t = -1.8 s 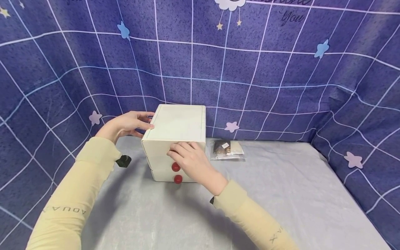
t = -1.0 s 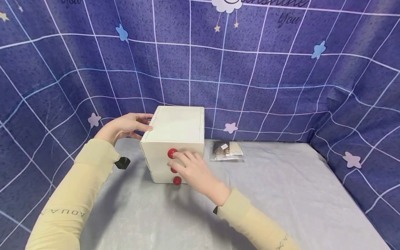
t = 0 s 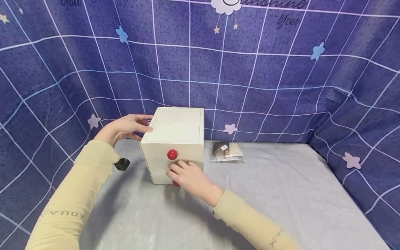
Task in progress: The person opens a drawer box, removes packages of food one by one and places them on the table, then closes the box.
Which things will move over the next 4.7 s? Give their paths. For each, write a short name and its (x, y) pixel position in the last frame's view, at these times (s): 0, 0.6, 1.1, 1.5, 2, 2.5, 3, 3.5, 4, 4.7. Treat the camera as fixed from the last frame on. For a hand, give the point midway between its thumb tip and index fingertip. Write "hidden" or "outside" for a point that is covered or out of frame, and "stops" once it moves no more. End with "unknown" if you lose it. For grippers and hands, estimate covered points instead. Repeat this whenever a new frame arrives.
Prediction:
white drawer with red knob: (174, 168) (174, 168) (174, 168) (174, 168) (174, 168) (174, 170) (173, 172) (172, 175) stops
right hand: (169, 173) (170, 171) (169, 171) (169, 171) (169, 172) (168, 176) (167, 181) (166, 187) (164, 191) (163, 190)

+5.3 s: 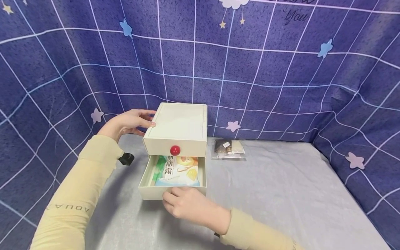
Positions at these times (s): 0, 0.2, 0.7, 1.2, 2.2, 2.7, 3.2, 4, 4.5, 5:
blue and white food packet: (179, 171) (179, 171) (179, 171) (179, 171) (179, 171) (179, 171) (179, 171) (179, 171) (179, 179) (178, 178)
right hand: (165, 199) (164, 202) (162, 205) (163, 209) (169, 203) (180, 190) (179, 188) (175, 187) (173, 189) (170, 184)

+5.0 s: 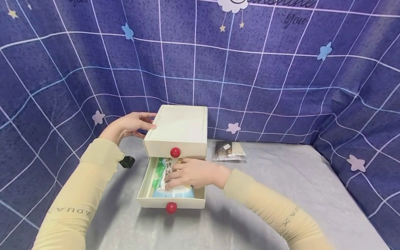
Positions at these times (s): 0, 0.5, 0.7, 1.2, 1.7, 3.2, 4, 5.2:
blue and white food packet: (176, 178) (176, 178) (175, 178) (173, 177) (172, 178) (168, 186) (172, 180) (213, 168)
right hand: (170, 184) (169, 184) (170, 182) (171, 177) (171, 173) (167, 181) (173, 175) (218, 159)

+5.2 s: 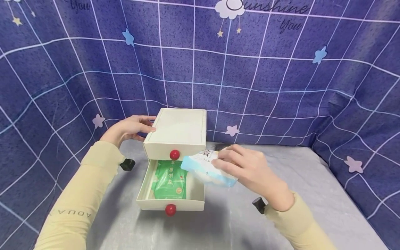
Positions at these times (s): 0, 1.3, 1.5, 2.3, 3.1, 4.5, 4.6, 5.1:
blue and white food packet: (211, 167) (248, 150) (253, 148) (268, 141) (272, 140) (265, 150) (264, 150) (269, 156)
right hand: (216, 159) (255, 143) (261, 142) (272, 138) (274, 139) (263, 148) (263, 148) (258, 151)

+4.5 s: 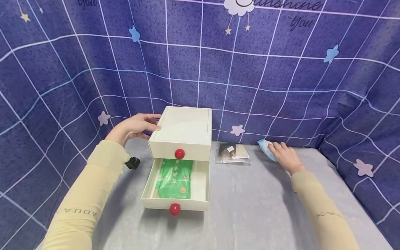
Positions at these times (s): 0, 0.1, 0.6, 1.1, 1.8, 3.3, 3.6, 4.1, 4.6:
blue and white food packet: (271, 151) (271, 151) (275, 157) stops
right hand: (269, 149) (269, 148) (264, 151) (262, 152) (262, 153) (252, 153) (243, 150) (230, 149) (214, 160)

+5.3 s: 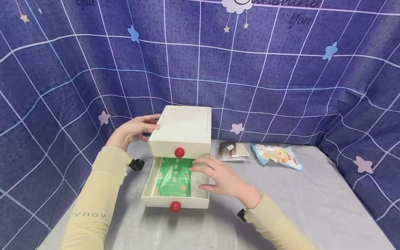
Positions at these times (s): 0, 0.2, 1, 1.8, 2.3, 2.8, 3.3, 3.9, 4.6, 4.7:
right hand: (190, 179) (188, 181) (181, 186) (177, 189) (171, 185) (170, 187) (166, 186) (164, 187) (165, 184) (166, 183)

